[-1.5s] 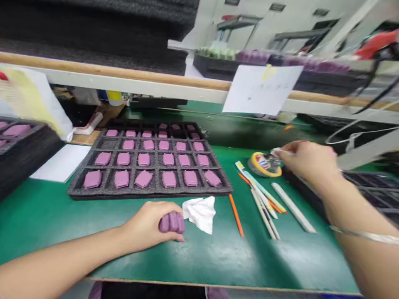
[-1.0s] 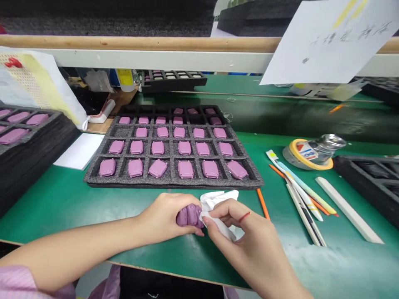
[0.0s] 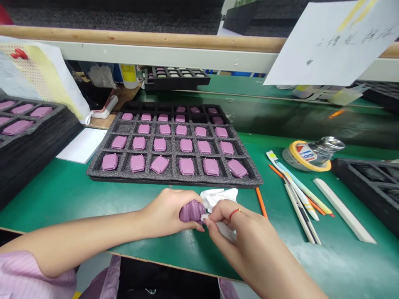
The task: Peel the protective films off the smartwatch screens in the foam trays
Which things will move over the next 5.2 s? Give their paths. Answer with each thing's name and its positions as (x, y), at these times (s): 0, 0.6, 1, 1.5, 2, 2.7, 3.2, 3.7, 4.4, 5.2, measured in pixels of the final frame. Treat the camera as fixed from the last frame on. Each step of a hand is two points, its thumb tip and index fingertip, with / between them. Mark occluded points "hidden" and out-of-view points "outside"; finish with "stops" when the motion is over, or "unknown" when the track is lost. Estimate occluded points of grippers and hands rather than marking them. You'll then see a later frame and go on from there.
stack of purple smartwatches: (192, 212) (191, 211) (191, 210) (193, 211) (189, 210) (181, 200) (165, 183) (152, 165) (151, 169) (153, 167)
folded white wipe: (221, 227) (229, 224) (220, 219) (225, 222) (252, 213) (269, 183) stops
white and yellow toothbrush: (298, 181) (298, 181) (298, 181) (298, 181) (298, 181) (286, 173) (266, 139) (246, 149) (217, 165) (231, 137)
left hand: (204, 228)/(203, 209) (204, 232)/(203, 212) (205, 224)/(204, 208) (207, 226)/(203, 208) (202, 233)/(200, 211) (204, 225)/(195, 201) (182, 198)/(187, 173) (168, 178)/(167, 159) (165, 183)/(171, 162) (165, 175)/(169, 157)
right hand: (213, 212)/(212, 225) (217, 212)/(216, 216) (215, 211)/(210, 216) (217, 211)/(211, 217) (233, 200)/(231, 200) (287, 173)/(295, 176) (266, 147)/(261, 156) unknown

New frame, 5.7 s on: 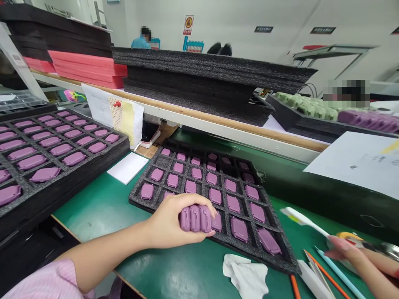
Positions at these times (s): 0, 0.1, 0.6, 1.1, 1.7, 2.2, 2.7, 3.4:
stack of purple smartwatches: (196, 218) (197, 219) (194, 219) (201, 230) (205, 233) (211, 227) (212, 229) (207, 231)
white and yellow toothbrush: (291, 228) (296, 232) (327, 262) stops
left hand: (214, 236)/(214, 219) (215, 237)/(213, 221) (214, 237)/(213, 221) (218, 250)/(220, 227) (224, 255)/(230, 224) (228, 269)/(224, 224) (232, 280)/(226, 232) (227, 254)/(230, 220)

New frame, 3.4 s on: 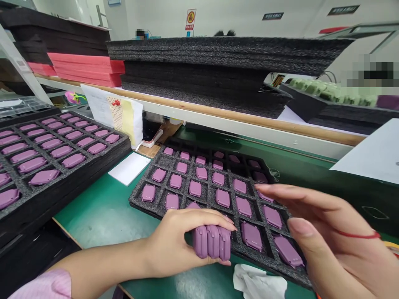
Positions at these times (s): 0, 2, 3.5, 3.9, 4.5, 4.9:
stack of purple smartwatches: (211, 243) (199, 238) (201, 249) (202, 250) (209, 254) (212, 251)
purple smartwatch: hidden (206, 238) (208, 250) (210, 252) (217, 255) (220, 254)
left hand: (236, 271)/(239, 231) (194, 202)/(224, 227) (202, 210)/(224, 239) (205, 213)/(227, 242) (209, 218)/(230, 243) (218, 223)/(230, 250)
right hand: (288, 211)/(274, 190) (272, 276)/(238, 238) unknown

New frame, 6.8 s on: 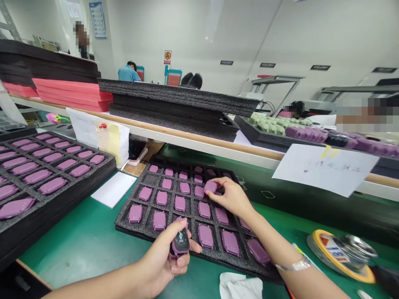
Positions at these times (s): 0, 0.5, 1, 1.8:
purple smartwatch: (181, 242) (192, 239) (192, 245) (193, 247)
left hand: (187, 217)/(188, 234) (185, 212)/(200, 238) (185, 213)/(201, 243) (187, 214)/(206, 248)
right hand: (206, 189)/(209, 183) (203, 220)/(201, 211) (196, 259)/(191, 236) (211, 247)/(207, 252)

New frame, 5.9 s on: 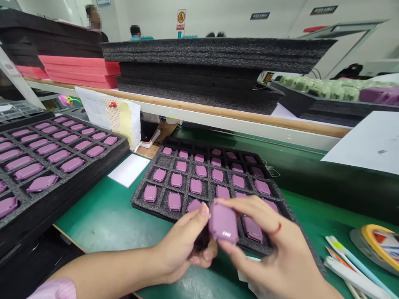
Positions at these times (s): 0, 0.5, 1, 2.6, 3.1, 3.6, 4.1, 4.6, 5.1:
stack of purple smartwatches: (201, 237) (209, 248) (206, 223) (214, 231) (212, 232) (210, 164) hidden hidden hidden
purple smartwatch: (223, 223) (165, 151) (166, 150) (166, 150) (166, 150) (166, 150) (166, 150) hidden hidden
black foam tray of purple watches: (209, 189) (209, 189) (209, 189) (209, 189) (209, 189) (209, 189) (209, 189) (208, 192) (161, 285)
left hand: (213, 203)/(219, 231) (218, 208)/(225, 245) (201, 191)/(221, 219) (208, 198)/(220, 228) (208, 195)/(212, 219) (203, 195)/(204, 217) (220, 203)/(208, 218) (141, 187)/(136, 191) outside/(34, 244)
right hand: (223, 223)/(218, 201) (161, 156)/(162, 154) (205, 238)/(215, 211) (210, 256)/(209, 222) (209, 242)/(213, 212) (206, 167)/(209, 160) (209, 152)/(213, 147) (267, 176)/(261, 187) unknown

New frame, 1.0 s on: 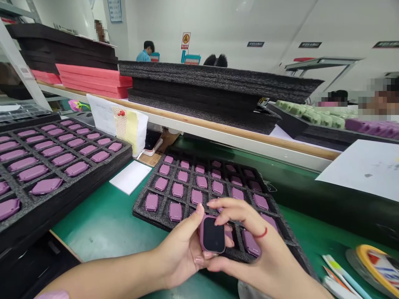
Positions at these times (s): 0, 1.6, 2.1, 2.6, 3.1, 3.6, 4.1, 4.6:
stack of purple smartwatches: (213, 235) (220, 243) (218, 245) (211, 175) hidden hidden hidden hidden
black foam tray of purple watches: (209, 196) (209, 196) (209, 196) (209, 196) (209, 196) (210, 203) (184, 287) outside
left hand: (208, 203)/(225, 231) (216, 210)/(224, 240) (215, 207)/(217, 231) (209, 207)/(207, 228) (227, 215)/(212, 230) (145, 194)/(138, 199) outside/(38, 249) outside
right hand: (212, 250)/(221, 223) (216, 269)/(216, 234) (215, 254)/(220, 224) (208, 178)/(210, 171) (210, 164)/(214, 159) (266, 191)/(260, 202) unknown

